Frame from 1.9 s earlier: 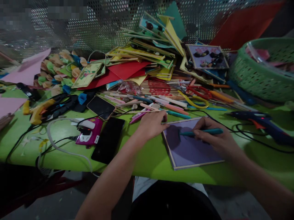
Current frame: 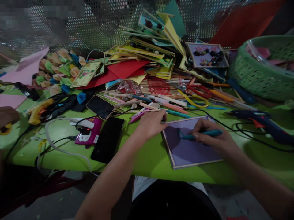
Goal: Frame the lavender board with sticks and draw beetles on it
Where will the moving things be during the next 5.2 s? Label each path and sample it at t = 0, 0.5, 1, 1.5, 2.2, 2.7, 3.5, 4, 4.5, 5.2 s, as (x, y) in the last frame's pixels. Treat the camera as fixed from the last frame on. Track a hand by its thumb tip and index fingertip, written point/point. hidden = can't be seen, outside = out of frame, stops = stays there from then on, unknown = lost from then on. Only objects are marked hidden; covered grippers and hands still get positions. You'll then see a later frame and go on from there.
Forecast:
teal marker pen: (202, 135) (205, 134) (204, 134) (203, 133) (206, 132) (205, 127) (201, 129) (199, 129) stops
right hand: (190, 133)/(196, 136) (192, 131)/(199, 134) (192, 130)/(198, 133) (191, 131)/(198, 133) (194, 129)/(199, 131) (193, 126)/(192, 124) (189, 127)/(193, 129) (188, 127)/(192, 129) stops

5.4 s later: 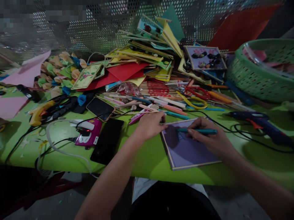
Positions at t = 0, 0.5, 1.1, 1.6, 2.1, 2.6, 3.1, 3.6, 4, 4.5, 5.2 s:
teal marker pen: (197, 131) (199, 129) (199, 130) (198, 131) (197, 131) (196, 133) (195, 134) (196, 137) (198, 137) (202, 137) (201, 130)
right hand: (185, 128)/(191, 131) (187, 127)/(194, 130) (188, 128)/(193, 130) (186, 129)/(191, 130) (185, 130)/(190, 132) (184, 133)/(189, 133) (184, 135)/(188, 135) (184, 137)/(189, 138) (186, 136)/(192, 139) (190, 136)/(197, 138) (189, 128)/(194, 130)

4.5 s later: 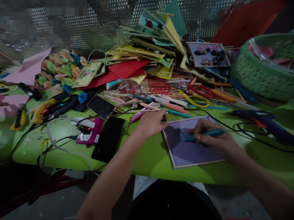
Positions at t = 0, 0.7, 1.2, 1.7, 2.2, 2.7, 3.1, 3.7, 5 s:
teal marker pen: (204, 136) (203, 129) (202, 129) (204, 130) (207, 132) (209, 135) (211, 134) (216, 123) (200, 127)
right hand: (192, 135)/(199, 136) (191, 126)/(196, 128) (190, 128)/(195, 130) (192, 128)/(197, 131) (195, 130)/(201, 133) (196, 132)/(203, 136) (196, 131)/(203, 135) (205, 123)/(205, 118) (189, 127)/(191, 127)

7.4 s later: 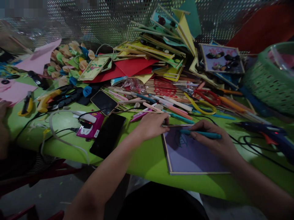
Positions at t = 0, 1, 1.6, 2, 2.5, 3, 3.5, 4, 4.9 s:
teal marker pen: (201, 134) (205, 134) (207, 135) (207, 135) (206, 135) (204, 133) (205, 132) (200, 132) (198, 134)
left hand: (168, 129)/(167, 125) (168, 129)/(166, 124) (168, 129)/(166, 125) (167, 129)/(166, 125) (168, 129)/(166, 125) (166, 128)/(166, 125) (166, 126)/(167, 125) (165, 143)/(168, 144) (165, 146)/(167, 146)
right hand: (188, 132)/(192, 132) (193, 132)/(195, 132) (196, 133)/(198, 133) (196, 134)/(198, 134) (195, 133)/(198, 133) (192, 132)/(193, 129) (192, 133)/(193, 130) (190, 130)/(193, 130) (188, 132)/(192, 133)

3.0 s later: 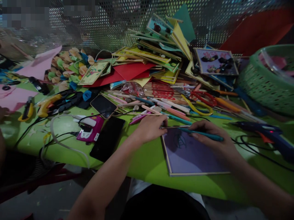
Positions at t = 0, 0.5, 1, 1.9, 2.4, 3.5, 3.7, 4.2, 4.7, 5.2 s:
teal marker pen: (202, 134) (203, 133) (197, 133) (196, 135) (194, 134) (196, 134) (197, 134) (200, 132) stops
left hand: (165, 130)/(165, 127) (165, 128)/(166, 127) (164, 144)/(167, 145) (164, 148)/(167, 148) stops
right hand: (191, 133)/(191, 130) (190, 134)/(191, 131) (188, 131)/(192, 131) (186, 133)/(191, 134) (184, 133)/(188, 134) (187, 132)/(192, 133) (187, 131)/(192, 133) (190, 129)/(195, 130) stops

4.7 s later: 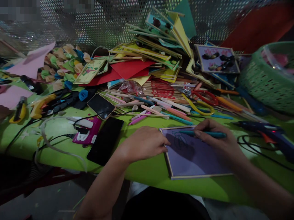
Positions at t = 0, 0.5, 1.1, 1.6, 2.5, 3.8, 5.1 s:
teal marker pen: (203, 134) (202, 133) (203, 133) (204, 135) (201, 135) (192, 136) (199, 134)
right hand: (192, 131)/(197, 132) (192, 131)/(196, 132) (194, 130)/(199, 132) (194, 131)/(200, 133) (190, 132)/(195, 134) (182, 135)/(185, 135) (190, 131)/(193, 133)

